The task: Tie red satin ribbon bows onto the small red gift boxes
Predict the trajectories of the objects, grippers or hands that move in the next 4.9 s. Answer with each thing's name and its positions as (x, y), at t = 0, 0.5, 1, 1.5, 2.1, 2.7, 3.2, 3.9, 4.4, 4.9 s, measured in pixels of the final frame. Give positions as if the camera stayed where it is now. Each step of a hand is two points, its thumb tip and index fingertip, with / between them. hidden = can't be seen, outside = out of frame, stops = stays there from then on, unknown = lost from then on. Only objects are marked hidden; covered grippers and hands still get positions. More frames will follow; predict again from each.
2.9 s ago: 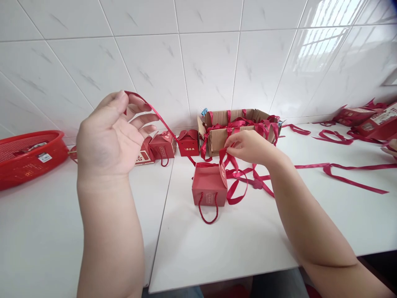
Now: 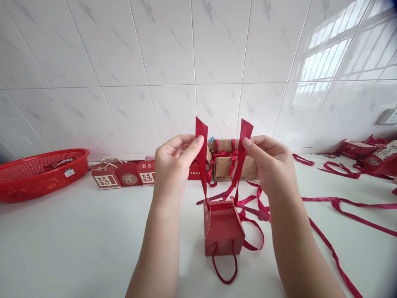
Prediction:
red satin ribbon: (203, 161) (207, 164) (207, 164) (205, 162) (198, 159) (222, 159) (223, 159) (232, 164) (215, 169) (213, 169)
left hand: (205, 138)/(203, 141) (211, 139)/(206, 141) (210, 137)/(206, 139) (207, 136)/(204, 135) (195, 133)/(191, 133) (228, 145)/(226, 142) (235, 149)/(221, 142) (229, 163)/(230, 160) (214, 153)/(214, 158) (217, 159)/(217, 172)
right hand: (246, 141)/(245, 147) (250, 140)/(249, 147) (249, 140)/(249, 146) (255, 136)/(252, 143) (259, 135)/(257, 142) (230, 150)/(225, 147) (233, 148)/(231, 161) (234, 146)/(229, 155) (227, 172)/(225, 179) (227, 175)/(219, 182)

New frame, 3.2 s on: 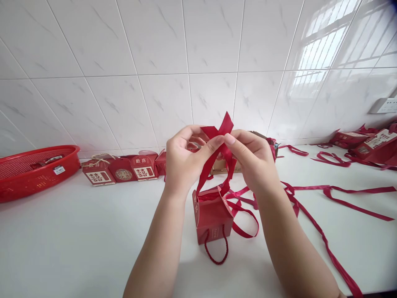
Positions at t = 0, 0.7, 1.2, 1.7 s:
red satin ribbon: (215, 149) (226, 155) (208, 160) (206, 160)
left hand: (228, 138)/(213, 132) (222, 154)/(224, 151) (207, 144)/(207, 149) (210, 151)/(210, 164)
right hand: (225, 137)/(224, 151) (227, 136)/(222, 146) (221, 163)/(218, 170) (221, 166)/(213, 173)

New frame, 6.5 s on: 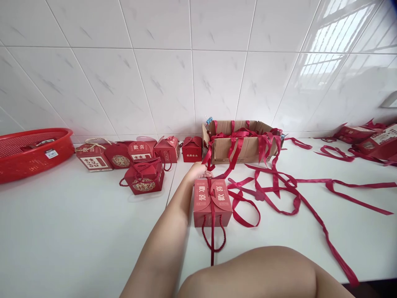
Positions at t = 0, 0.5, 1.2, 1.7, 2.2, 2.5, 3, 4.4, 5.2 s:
small red gift box with cord handles: (212, 202) (212, 202) (213, 203) (213, 204) (217, 203) (219, 201) (218, 204) (217, 206) (214, 210)
red satin ribbon: (212, 199) (213, 199) (214, 201) (214, 199) (214, 187) (214, 189) (217, 193) (219, 179) (212, 185)

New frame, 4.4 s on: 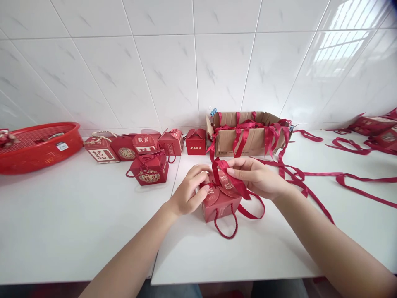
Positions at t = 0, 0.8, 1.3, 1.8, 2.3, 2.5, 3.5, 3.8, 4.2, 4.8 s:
small red gift box with cord handles: (220, 197) (216, 201) (217, 200) (216, 205) stops
red satin ribbon: (222, 171) (215, 176) (216, 179) (210, 179) (215, 173) (216, 174) (212, 179) (212, 181) stops
left hand: (208, 186)/(208, 189) (214, 176)/(217, 176) (208, 183)/(209, 173) (207, 177)/(202, 181) (212, 158)/(206, 160) (212, 164)/(206, 178) (215, 183)/(213, 181) (212, 182)/(213, 182) stops
right hand: (229, 171)/(221, 171) (215, 182)/(214, 185) (217, 185)/(215, 186) (216, 182)/(212, 186) (217, 179)/(226, 192) (216, 179)/(223, 192) (217, 182)/(214, 180) (219, 186)/(215, 179) (220, 183)/(219, 184) (222, 189)/(221, 181)

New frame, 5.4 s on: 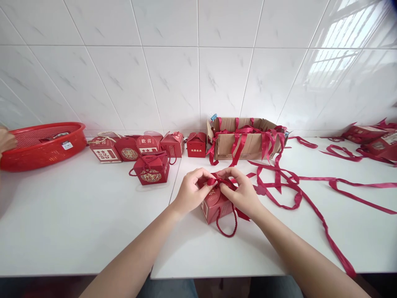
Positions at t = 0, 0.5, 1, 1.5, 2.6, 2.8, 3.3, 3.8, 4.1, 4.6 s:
red satin ribbon: (215, 180) (215, 179) (213, 176) (214, 182) (215, 183) (215, 185) (211, 194) (209, 196) (214, 196) (215, 195)
left hand: (215, 180)/(215, 182) (214, 178)/(213, 179) (208, 178)/(206, 175) (210, 181)/(215, 181) (208, 183)/(214, 182) (208, 184)/(214, 182) (206, 187)/(212, 186) (209, 184)/(213, 186) (203, 183)/(205, 187) (214, 191)/(210, 190)
right hand: (224, 186)/(219, 179) (223, 185)/(218, 178) (218, 181)/(220, 177) (222, 180)/(218, 179) (232, 179)/(230, 181) (230, 190)/(235, 190) (223, 184)/(204, 192) (224, 187)/(209, 197) (227, 187)/(210, 198) (226, 187)/(214, 199)

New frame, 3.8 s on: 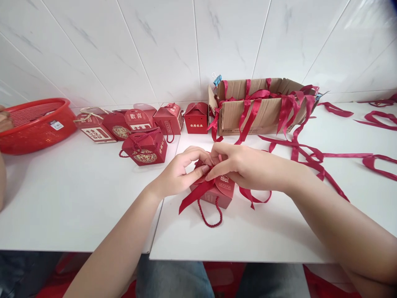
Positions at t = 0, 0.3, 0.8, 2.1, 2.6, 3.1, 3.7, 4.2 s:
red satin ribbon: (206, 182) (212, 182) (214, 182) (217, 178) (217, 174) (213, 172) (215, 178) (219, 174)
left hand: (206, 167)/(211, 170) (198, 166)/(200, 172) (212, 176)/(207, 175) (211, 175)/(205, 175) (204, 168)/(205, 161) (207, 164)/(206, 160) stops
right hand: (225, 171)/(205, 183) (229, 171)/(207, 185) (228, 172)/(212, 186) (231, 173)/(215, 192) (230, 172)/(216, 190) (227, 168)/(207, 167) (237, 172)/(213, 189) (236, 173)/(218, 173)

